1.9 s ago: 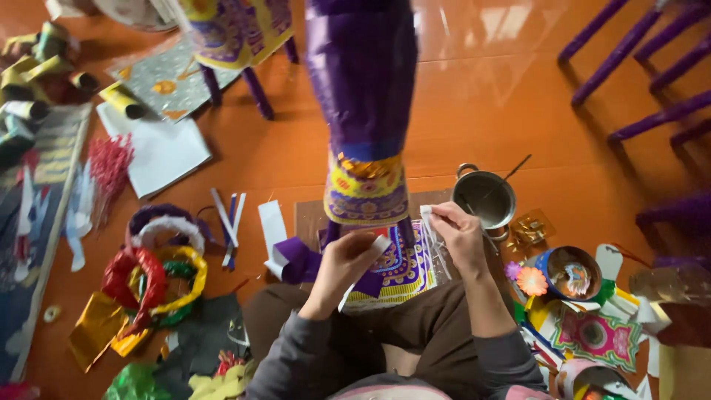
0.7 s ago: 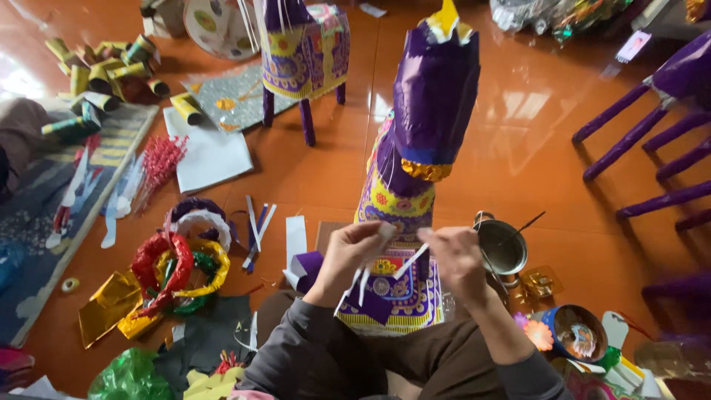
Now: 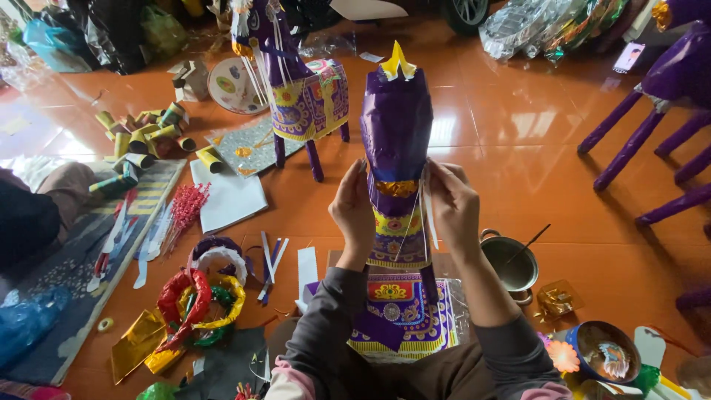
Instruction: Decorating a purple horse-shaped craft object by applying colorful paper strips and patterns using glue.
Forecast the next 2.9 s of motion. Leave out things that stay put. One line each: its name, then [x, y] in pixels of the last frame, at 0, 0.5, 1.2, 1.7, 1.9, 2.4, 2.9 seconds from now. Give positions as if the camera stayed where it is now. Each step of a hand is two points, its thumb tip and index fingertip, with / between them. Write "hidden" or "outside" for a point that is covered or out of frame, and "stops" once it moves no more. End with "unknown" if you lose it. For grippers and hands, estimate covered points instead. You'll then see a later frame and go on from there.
white fringed paper tassel: hidden hidden [387, 223] [383, 225] [380, 224] [379, 222] [370, 212]
left hand: [363, 177]/[357, 162] [368, 181]/[366, 162] [363, 191]/[363, 162] [369, 192]/[369, 161] [371, 193]/[371, 163] [367, 190]/[369, 163] [379, 210]/[357, 184]
right hand: [426, 178]/[424, 163] [426, 176]/[421, 160] [436, 174]/[432, 164] [436, 181]/[423, 166] [434, 182]/[421, 169] [434, 182]/[420, 169] [432, 202]/[428, 187]

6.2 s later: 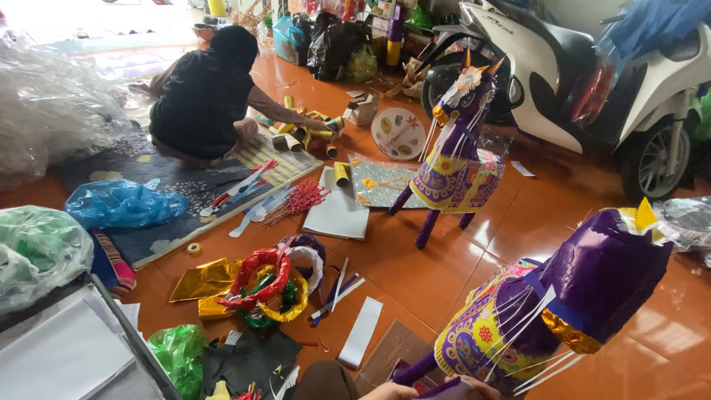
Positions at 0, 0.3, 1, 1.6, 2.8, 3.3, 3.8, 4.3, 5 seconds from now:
wide purple paper strip: [442, 390] [435, 380] outside [378, 350] [351, 314] [402, 339] stops

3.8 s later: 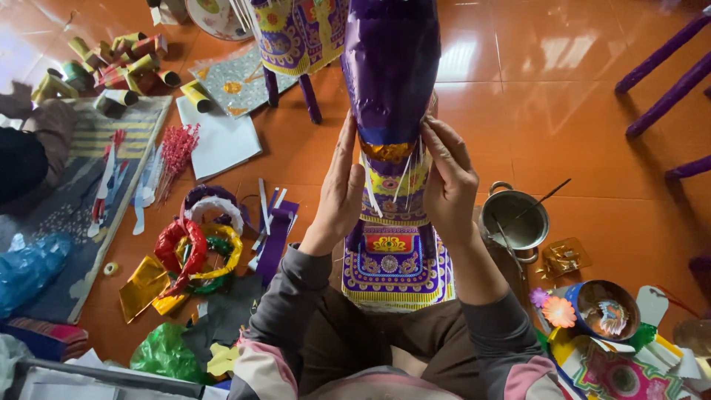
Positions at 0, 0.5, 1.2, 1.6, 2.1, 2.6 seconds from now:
left hand: [360, 166]/[351, 117] [355, 158]/[352, 113] [357, 159]/[353, 113] [350, 160]/[347, 122] [360, 163]/[358, 121] [362, 161]/[326, 121]
right hand: [435, 147]/[423, 123] [437, 141]/[428, 114] [432, 141]/[421, 112] [439, 141]/[432, 112] [437, 140]/[423, 112] [451, 142]/[457, 114]

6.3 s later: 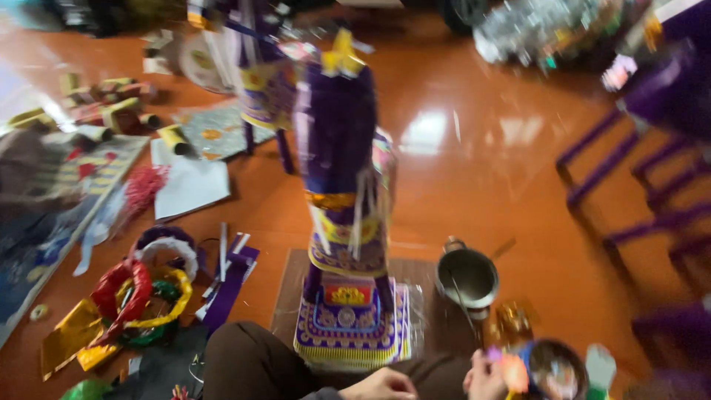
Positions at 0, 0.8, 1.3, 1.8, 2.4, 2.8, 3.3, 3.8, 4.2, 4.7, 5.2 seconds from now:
small round paper ornament: hidden hidden hidden hidden hidden [365, 391] [361, 357] [346, 328] [344, 300] [346, 295] [353, 297]
small round paper ornament: hidden hidden hidden [541, 330] [450, 280] [443, 275] [425, 290] [393, 295] [353, 300] [347, 295] [356, 294]
left hand: [416, 397]/outside outside outside outside outside [370, 391]/[371, 387] [362, 357]/[362, 352] [346, 328]/[346, 324] [339, 303]/[343, 297] [346, 302]/[350, 292] [352, 300]/[355, 293]
right hand: [480, 351]/[473, 365] [566, 386]/[563, 369] [563, 367]/[560, 356] [544, 332]/[546, 336] [456, 280]/[451, 280] [445, 276]/[441, 275] [428, 289]/[427, 285] unknown

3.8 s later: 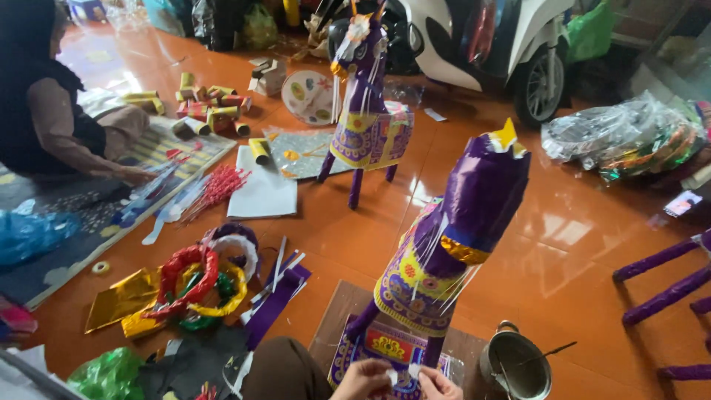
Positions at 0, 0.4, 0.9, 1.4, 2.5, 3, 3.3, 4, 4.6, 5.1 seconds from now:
small round paper ornament: [391, 377] [409, 348] [410, 344] [414, 347] [412, 350] [425, 236] [443, 221] [446, 221] [449, 225] hidden
small round paper ornament: [448, 357] [425, 350] [416, 344] [428, 346] [415, 354] [507, 267] [510, 242] [503, 242] [498, 244] hidden
left hand: [392, 376]/[392, 373] [406, 349]/[407, 344] [411, 351]/[413, 342] [415, 350]/[415, 344] [413, 354]/[417, 351] [424, 252]/[421, 232] [441, 248]/[438, 218] [441, 248]/[447, 220] [444, 252]/[451, 222] [430, 241]/[445, 222]

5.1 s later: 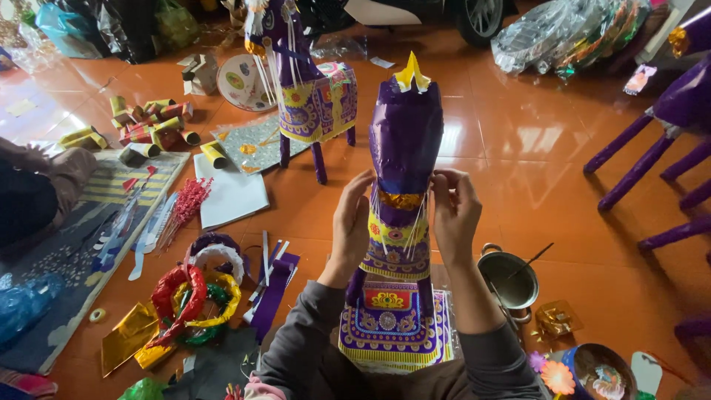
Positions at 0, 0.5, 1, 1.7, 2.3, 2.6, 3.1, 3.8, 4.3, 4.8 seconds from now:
black and white paper eye: hidden hidden hidden hidden hidden outside outside outside outside [355, 275]
left hand: [364, 197]/[372, 174] [357, 202]/[364, 178] [396, 328]/[400, 324] outside outside outside outside outside outside [355, 275]/[357, 274]
right hand: [436, 176]/[436, 175] [456, 192]/[453, 191] outside outside outside outside outside outside outside outside

